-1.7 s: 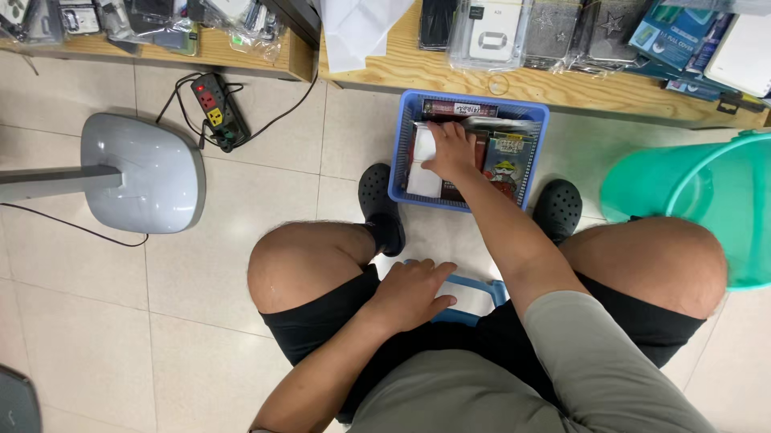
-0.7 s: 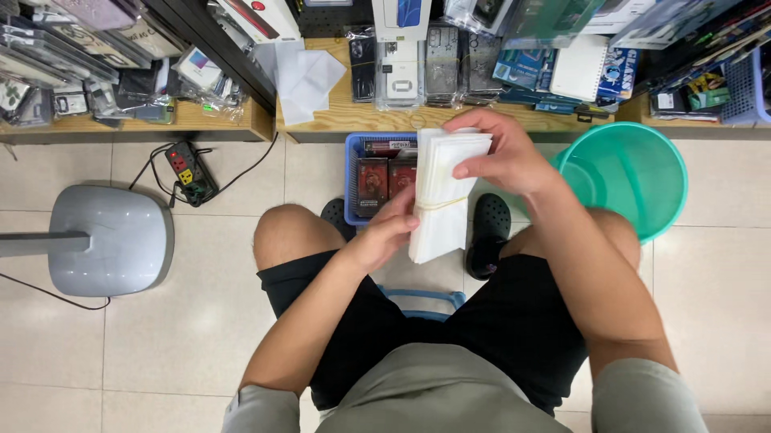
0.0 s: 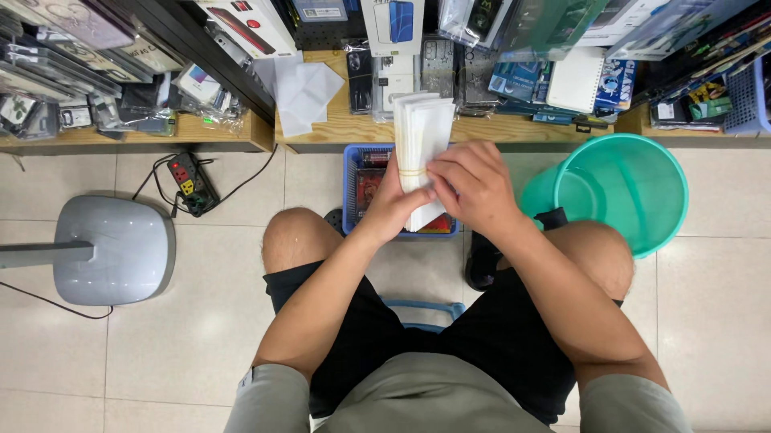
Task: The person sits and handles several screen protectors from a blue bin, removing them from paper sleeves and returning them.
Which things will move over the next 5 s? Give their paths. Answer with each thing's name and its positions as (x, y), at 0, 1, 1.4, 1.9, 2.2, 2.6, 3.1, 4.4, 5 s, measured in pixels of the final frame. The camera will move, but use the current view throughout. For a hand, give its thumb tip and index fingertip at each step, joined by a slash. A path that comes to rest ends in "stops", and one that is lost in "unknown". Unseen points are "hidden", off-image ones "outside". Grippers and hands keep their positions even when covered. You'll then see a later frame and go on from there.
stack of white paper sleeves: (423, 159) (417, 175) (421, 186) (421, 196) (427, 179) (393, 177) (339, 144) (365, 148) (375, 146)
yellow rubber band: (413, 172) (413, 165) (419, 157) (426, 147) hidden hidden hidden hidden hidden
left hand: (433, 191)/(422, 142) (408, 211)/(411, 161) (411, 218)/(420, 189) (405, 230)/(419, 199) (416, 232)/(439, 181) (397, 207)/(406, 159) (347, 166)/(333, 121) (379, 181)/(359, 138) (392, 178)/(369, 130)
right hand: (428, 170)/(427, 168) (448, 152)/(445, 155) (447, 138)/(448, 137) (453, 132)/(453, 133) (457, 113)/(458, 115) (461, 119)/(454, 118) (423, 158)/(426, 155) (403, 121)/(397, 139) (426, 154)/(434, 145)

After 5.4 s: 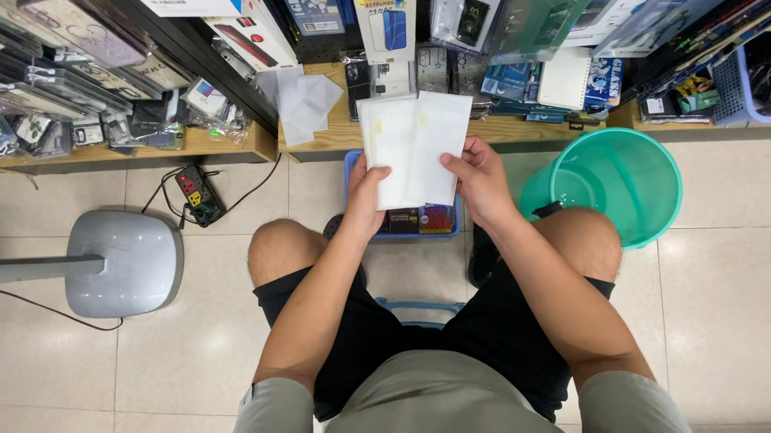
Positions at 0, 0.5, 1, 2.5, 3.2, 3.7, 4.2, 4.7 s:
stack of white paper sleeves: (388, 150) (373, 153) (393, 199) (400, 181) stops
white paper sleeve: (438, 148) (489, 130) (493, 139) (411, 135) (412, 147) (414, 175) (439, 204) (444, 213)
white-framed glass screen protector: hidden hidden hidden hidden (406, 105) (418, 120) (455, 149) (485, 123)
left hand: (390, 168)/(380, 142) (367, 163)/(354, 154) (394, 205)/(374, 197) (391, 115)/(420, 109) (386, 135)/(420, 145) (390, 141)/(436, 160) (431, 173)/(461, 191) (442, 194)/(467, 200)
right hand: (440, 155)/(448, 148) (495, 148)/(499, 134) (499, 155)/(504, 139) (418, 182)/(415, 184) (412, 189)/(410, 179) (471, 154)/(453, 145) (480, 126)/(480, 133) (552, 60)/(487, 58)

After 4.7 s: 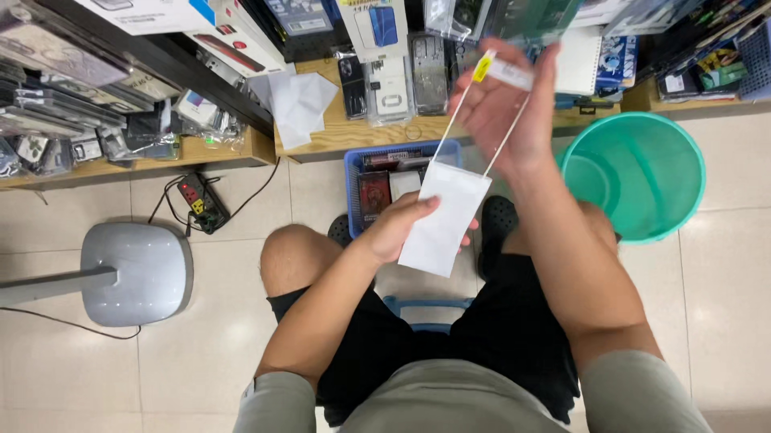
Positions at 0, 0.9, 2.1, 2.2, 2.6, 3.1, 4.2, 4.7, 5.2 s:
white paper sleeve: (443, 219) (417, 184) (401, 169) (389, 165) (366, 157) (371, 163) (397, 183) (400, 186) (419, 198)
white-framed glass screen protector: (482, 124) (416, 172) (403, 168) (393, 167) (372, 159) (377, 164) (399, 183) (402, 184) (422, 196)
left hand: (439, 201)/(468, 203) (383, 144)/(449, 150) (372, 149)/(418, 142) (361, 144)/(411, 137) (334, 138)/(389, 127) (338, 142)/(395, 131) (366, 162)/(422, 158) (375, 163)/(419, 160) (393, 174)/(423, 176)
right hand: (557, 48)/(481, 49) (434, 104)/(400, 114) (423, 205)/(402, 141) (412, 226)/(390, 163) (393, 274)/(370, 230) (404, 258)/(388, 218) (411, 244)/(390, 211) (420, 223)/(409, 171) (419, 225)/(395, 179)

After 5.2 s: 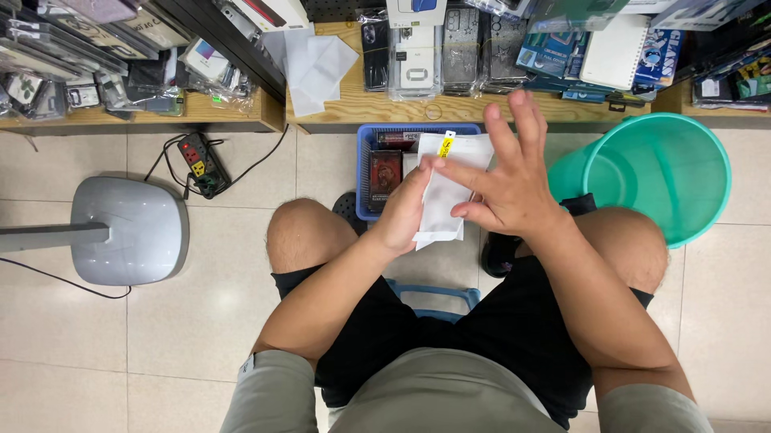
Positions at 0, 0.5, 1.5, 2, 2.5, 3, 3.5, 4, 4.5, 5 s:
white paper sleeve: (448, 189) (435, 167) (425, 157) (403, 150) (406, 150) (408, 151) (412, 150) (413, 151) (408, 136) (380, 128)
white-framed glass screen protector: (452, 186) (441, 170) (447, 152) (477, 129) (502, 140) (489, 139) (491, 143) (497, 148) (472, 154) (457, 166)
left hand: (424, 160)/(455, 166) (414, 144)/(452, 134) (416, 138)/(442, 131) (392, 123)/(411, 123) (391, 127)/(410, 120) (405, 133)/(411, 133) (410, 134)/(416, 139) (411, 136)/(418, 141) (399, 137)/(422, 119) (397, 127)/(384, 104)
right hand: (451, 218)/(430, 166) (441, 225)/(423, 158) (434, 190)/(476, 121) (452, 166)/(515, 103) (536, 152)/(488, 102) (527, 138)/(474, 102) (528, 142)/(475, 104) (535, 152)/(479, 117) (515, 161)/(458, 124) (499, 165)/(443, 136)

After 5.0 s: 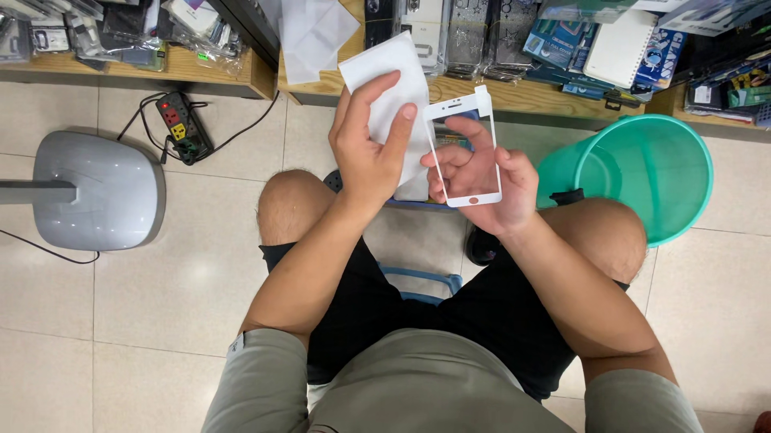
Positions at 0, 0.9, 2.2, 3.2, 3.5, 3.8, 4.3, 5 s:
white paper sleeve: (389, 102) (459, 107) (485, 143) (471, 159) (455, 129) (443, 93) (424, 123) (454, 138)
white-framed glass screen protector: (464, 150) (450, 145) (439, 180) (438, 175) (435, 161) (434, 141) (529, 121) (559, 101)
left hand: (408, 103)/(396, 76) (437, 150)/(464, 105) (406, 141)/(476, 158) (404, 138)/(466, 150) (414, 134)/(456, 118) (434, 132)/(444, 99) (426, 120)/(388, 64) (435, 140)/(451, 129)
right hand: (507, 154)/(452, 118) (435, 184)/(487, 115) (483, 193)/(465, 132) (475, 177)/(475, 102) (471, 158)/(479, 147) (421, 176)/(481, 97) (564, 131)/(503, 79) (545, 131)/(592, 55)

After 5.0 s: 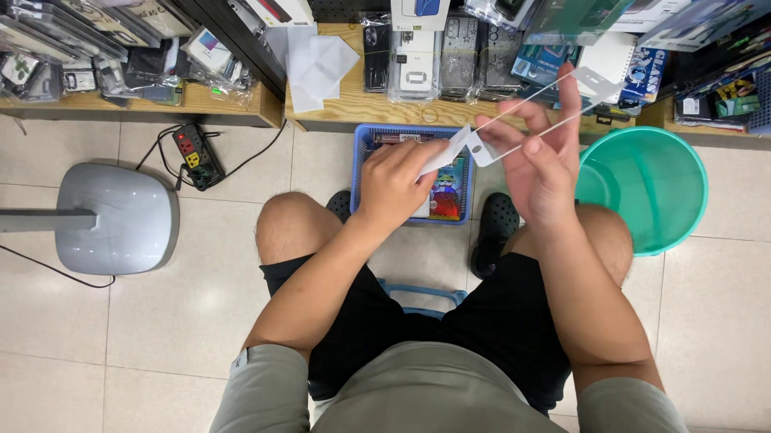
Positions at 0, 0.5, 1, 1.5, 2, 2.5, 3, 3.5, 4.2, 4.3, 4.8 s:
white paper sleeve: (446, 153) (450, 168) (436, 186) (433, 192) (428, 189) (422, 150) (453, 187) (448, 179) stops
white-framed glass screen protector: (540, 115) (502, 113) (462, 132) (460, 141) hidden hidden hidden hidden hidden hidden hidden
white paper sleeve: hidden hidden hidden hidden hidden hidden hidden hidden (418, 190) (417, 190) (415, 137)
left hand: (429, 156)/(442, 144) (453, 171)/(453, 162) (448, 156)/(448, 163) (452, 160)/(450, 168) (442, 154)/(441, 158) (410, 121)/(409, 107) (396, 126)/(386, 105) (389, 125)/(376, 101) (398, 136)/(390, 117) (398, 138)/(392, 118) (387, 121)/(373, 98)
right hand: (527, 142)/(567, 74) (467, 144)/(539, 75) (488, 127)/(480, 117) (477, 146)/(469, 133) (454, 165)/(448, 151) (442, 147)/(441, 138) (466, 187)/(467, 183) (408, 198)/(433, 184) (420, 191)/(431, 196) (419, 191)/(430, 195) (420, 137)/(426, 142)

